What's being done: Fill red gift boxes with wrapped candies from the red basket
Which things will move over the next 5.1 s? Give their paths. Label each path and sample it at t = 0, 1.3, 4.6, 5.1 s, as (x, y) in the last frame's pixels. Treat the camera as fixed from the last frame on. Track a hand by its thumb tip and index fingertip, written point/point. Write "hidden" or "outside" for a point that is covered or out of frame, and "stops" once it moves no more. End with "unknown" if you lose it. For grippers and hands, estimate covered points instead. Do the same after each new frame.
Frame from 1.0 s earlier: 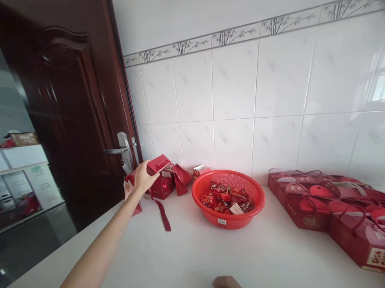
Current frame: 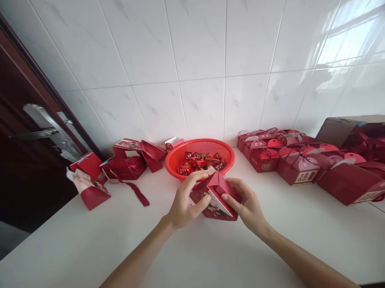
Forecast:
red gift box with cartoon wedding couple: (215, 198) (222, 207) (201, 219) (204, 209)
left hand: (209, 197)/(209, 177) (225, 220)/(216, 184) unknown
right hand: (223, 194)/(222, 184) (222, 199)/(222, 192) (218, 243)/(213, 188) (219, 227)/(220, 174)

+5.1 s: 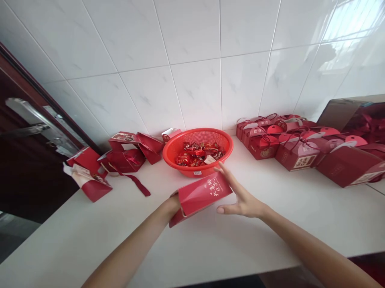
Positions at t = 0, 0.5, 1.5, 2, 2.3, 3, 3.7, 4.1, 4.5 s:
red gift box with cartoon wedding couple: (202, 197) (214, 188) (207, 188) (202, 202) (204, 204) (198, 205) (194, 186) stops
right hand: (217, 212)/(216, 162) (215, 201)/(214, 179) (213, 195)/(210, 185) (197, 229)/(189, 207) (200, 187)/(191, 177) (201, 198)/(199, 192) (198, 188)/(198, 182) (206, 142)/(205, 141) (210, 164)/(202, 159)

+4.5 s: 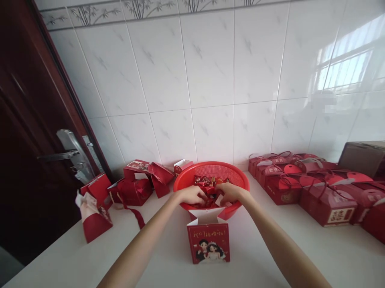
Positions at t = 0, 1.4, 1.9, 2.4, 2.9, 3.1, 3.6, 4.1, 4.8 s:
handful of wrapped candies: (220, 200) (221, 182) (220, 181) (224, 187) (219, 183) (220, 178) (216, 180) (219, 183) (219, 183)
left hand: (202, 203)/(207, 204) (206, 207)/(214, 205) (209, 189)/(214, 190) (211, 186)/(211, 190) (211, 180)/(206, 186) (211, 181)/(207, 187) (213, 181)/(212, 185) (217, 180)/(218, 180) (218, 183)/(217, 184)
right hand: (225, 206)/(216, 199) (229, 181)/(222, 178) (230, 180)/(223, 177) (227, 179)/(218, 181) (225, 179)/(220, 178) (227, 172)/(224, 171) (214, 181)/(213, 178) (220, 176)/(217, 172) (217, 180)/(216, 180)

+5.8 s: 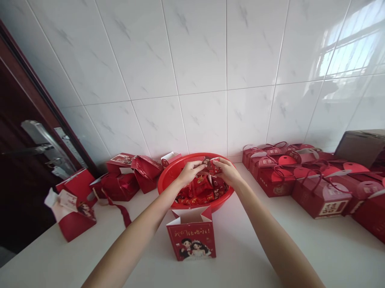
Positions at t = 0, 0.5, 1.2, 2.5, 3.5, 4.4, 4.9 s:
handful of wrapped candies: (212, 167) (216, 168) (214, 170) (220, 167) (224, 162) stops
left hand: (210, 166)/(210, 167) (191, 183)/(186, 184) (194, 171)/(193, 172) (188, 188)/(191, 182) (207, 193)/(207, 189) (199, 182)/(208, 182) (203, 189)/(208, 189)
right hand: (212, 160)/(212, 162) (212, 160)/(214, 162) (209, 163)/(211, 165) (216, 157)/(222, 160) (227, 155)/(229, 158) (224, 155)/(227, 158) (223, 155)/(226, 159)

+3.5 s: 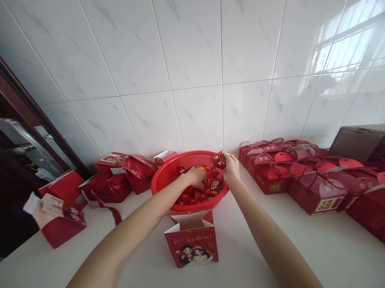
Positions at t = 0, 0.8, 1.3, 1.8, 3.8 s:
left hand: (203, 193)/(203, 188) (195, 181)/(204, 181) (199, 188)/(204, 188) (201, 189)/(208, 186) unknown

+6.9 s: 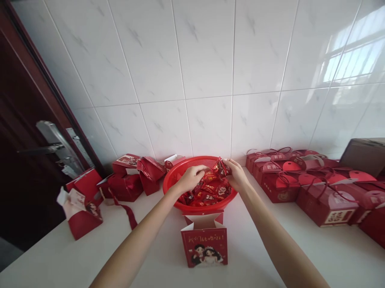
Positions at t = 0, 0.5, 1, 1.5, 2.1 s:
handful of wrapped candies: (223, 169) (226, 181) (206, 205) (200, 214) (201, 220)
left hand: (204, 171)/(211, 171) (195, 189)/(198, 182) (191, 220)/(197, 214) stops
right hand: (221, 160)/(224, 163) (220, 168)/(225, 172) (197, 201)/(201, 209) (191, 210)/(194, 218) (191, 209)/(191, 218)

